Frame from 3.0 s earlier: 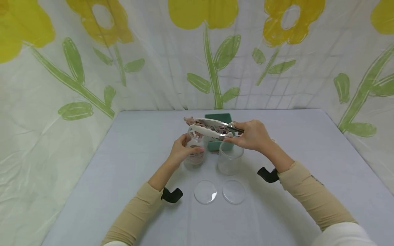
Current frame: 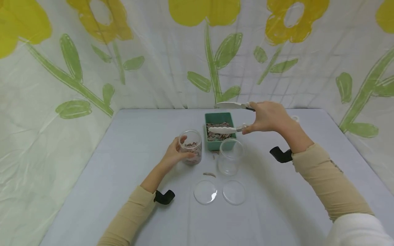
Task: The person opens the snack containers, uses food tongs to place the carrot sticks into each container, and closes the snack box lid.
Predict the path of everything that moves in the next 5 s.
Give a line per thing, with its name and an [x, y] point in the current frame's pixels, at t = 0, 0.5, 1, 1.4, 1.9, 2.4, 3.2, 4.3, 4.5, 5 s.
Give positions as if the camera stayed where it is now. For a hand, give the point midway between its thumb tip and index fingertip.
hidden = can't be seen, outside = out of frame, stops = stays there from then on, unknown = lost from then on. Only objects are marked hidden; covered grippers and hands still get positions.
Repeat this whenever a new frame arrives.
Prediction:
white-tipped metal food tongs: [245, 118] [253, 118] [244, 114] [234, 115] [234, 116] [236, 116] [239, 124] [243, 122] [248, 120] [255, 115]
bunch of pinkish-brown snack sticks: hidden hidden hidden hidden hidden hidden hidden [219, 125] [221, 123] [224, 116]
left hand: [188, 145] [187, 133] [217, 155] [226, 156] [229, 153] [227, 154] [228, 153] [226, 154] [224, 152] [221, 147]
right hand: [244, 119] [252, 119] [243, 116] [232, 123] [232, 120] [232, 121] [236, 129] [242, 127] [248, 127] [254, 119]

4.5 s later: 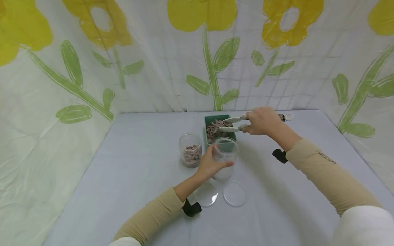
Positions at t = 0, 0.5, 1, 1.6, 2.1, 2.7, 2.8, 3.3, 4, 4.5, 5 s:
white-tipped metal food tongs: [246, 122] [253, 117] [257, 126] [262, 133] [260, 138] [260, 117] [254, 118] [233, 123] [233, 124] [232, 127] [233, 128]
bunch of pinkish-brown snack sticks: [220, 126] [223, 118] [223, 128] [229, 140] [230, 151] [222, 159] [222, 159] [221, 161] [223, 166] stops
right hand: [246, 129] [253, 121] [258, 130] [262, 137] [258, 142] [259, 121] [254, 120] [230, 125] [230, 128] [232, 133] [232, 133]

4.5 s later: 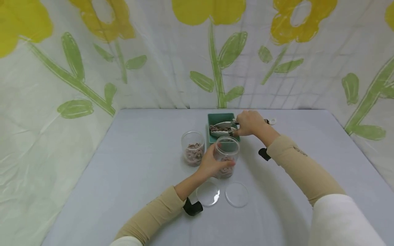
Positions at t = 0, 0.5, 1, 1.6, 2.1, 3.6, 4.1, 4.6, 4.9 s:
white-tipped metal food tongs: [236, 126] [238, 127] [250, 122] [262, 138] [266, 137] [236, 115] [238, 119] [240, 122] [239, 124]
right hand: [236, 132] [236, 132] [250, 124] [264, 140] [269, 137] [233, 117] [238, 123] [239, 129] [236, 132]

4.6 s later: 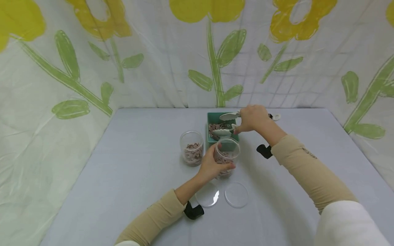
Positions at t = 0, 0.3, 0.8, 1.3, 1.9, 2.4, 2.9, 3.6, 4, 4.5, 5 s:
white-tipped metal food tongs: [239, 122] [238, 124] [237, 125] [236, 125] [241, 123] [251, 119] [257, 142] [265, 131] [249, 119] [227, 114] [230, 114]
right hand: [238, 129] [235, 131] [236, 132] [234, 129] [241, 130] [252, 122] [259, 144] [268, 133] [249, 123] [223, 108] [227, 109]

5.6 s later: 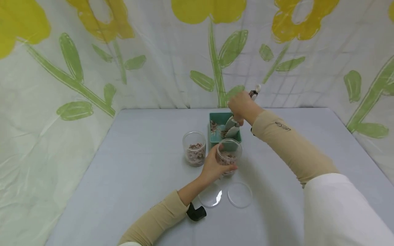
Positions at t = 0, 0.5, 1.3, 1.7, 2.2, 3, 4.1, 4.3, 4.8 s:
white-tipped metal food tongs: [239, 115] [243, 121] [259, 123] [266, 139] [266, 137] [268, 146] [266, 158] [269, 154] [269, 154]
left hand: [227, 155] [227, 154] [227, 153] [227, 152] [227, 152] [224, 155] [219, 156] [212, 165] [185, 156]
right hand: [236, 118] [238, 120] [259, 125] [267, 143] [268, 140] [263, 148] [260, 151] [264, 146] [223, 188]

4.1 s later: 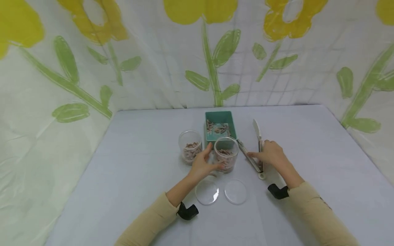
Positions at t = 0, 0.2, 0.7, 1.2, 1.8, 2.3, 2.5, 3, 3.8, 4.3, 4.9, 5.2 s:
clear plastic jar: [191, 148] [191, 148] [191, 148] [191, 148] [190, 150] [197, 173] [200, 178] [203, 182] [205, 180] [206, 189] [206, 190] [205, 180]
round clear plastic lid: [207, 192] [207, 192] [207, 192] [206, 192] [208, 186] [222, 157] [219, 159] [218, 163] [219, 162] [221, 165] [221, 168] [221, 164]
bunch of pinkish-brown snack sticks: [192, 152] [192, 152] [192, 152] [192, 153] [190, 156] [194, 180] [197, 186] [200, 188] [201, 186] [203, 196] [203, 196] [201, 185]
left hand: [215, 154] [208, 164] [181, 156] [187, 148] [187, 149] [195, 171] [200, 176] [205, 181] [207, 179] [206, 185] [207, 185] [208, 179]
right hand: [255, 149] [258, 144] [218, 186] [201, 196] [205, 184] [220, 158] [216, 159] [213, 165] [214, 165] [217, 166] [217, 170] [215, 167]

